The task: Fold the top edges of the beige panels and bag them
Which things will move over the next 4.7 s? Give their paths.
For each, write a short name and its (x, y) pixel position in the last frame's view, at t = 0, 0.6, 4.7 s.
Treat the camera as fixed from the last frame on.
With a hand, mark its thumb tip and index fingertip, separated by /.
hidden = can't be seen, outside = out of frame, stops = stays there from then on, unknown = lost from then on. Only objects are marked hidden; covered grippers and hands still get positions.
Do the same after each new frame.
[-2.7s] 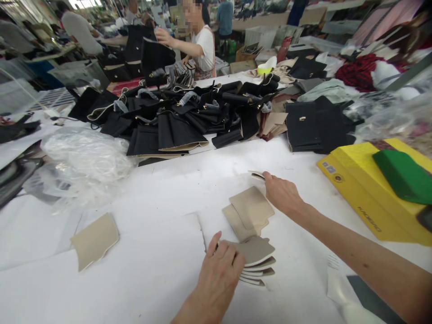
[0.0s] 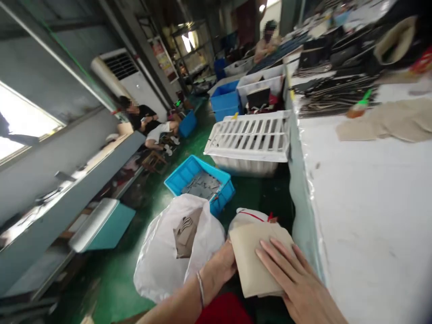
stack of beige panels: (261, 258) (174, 228) hidden
right hand: (292, 281)/(258, 251) (197, 247)/(182, 242) unknown

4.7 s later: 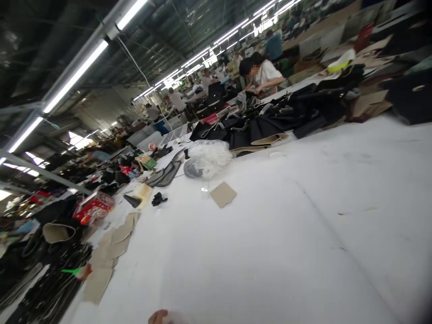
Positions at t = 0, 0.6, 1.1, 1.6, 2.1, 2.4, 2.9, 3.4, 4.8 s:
beige panel with tab: (223, 194) (217, 196) (213, 210) (223, 316) outside outside outside outside outside

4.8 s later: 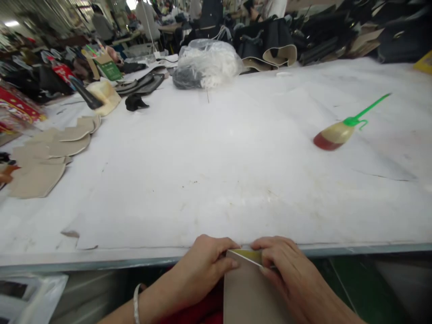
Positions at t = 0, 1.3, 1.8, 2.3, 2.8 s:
beige panel with tab: (251, 293) (267, 286) (314, 322) outside outside
right hand: (267, 262)/(266, 274) (269, 276)/(277, 282) unknown

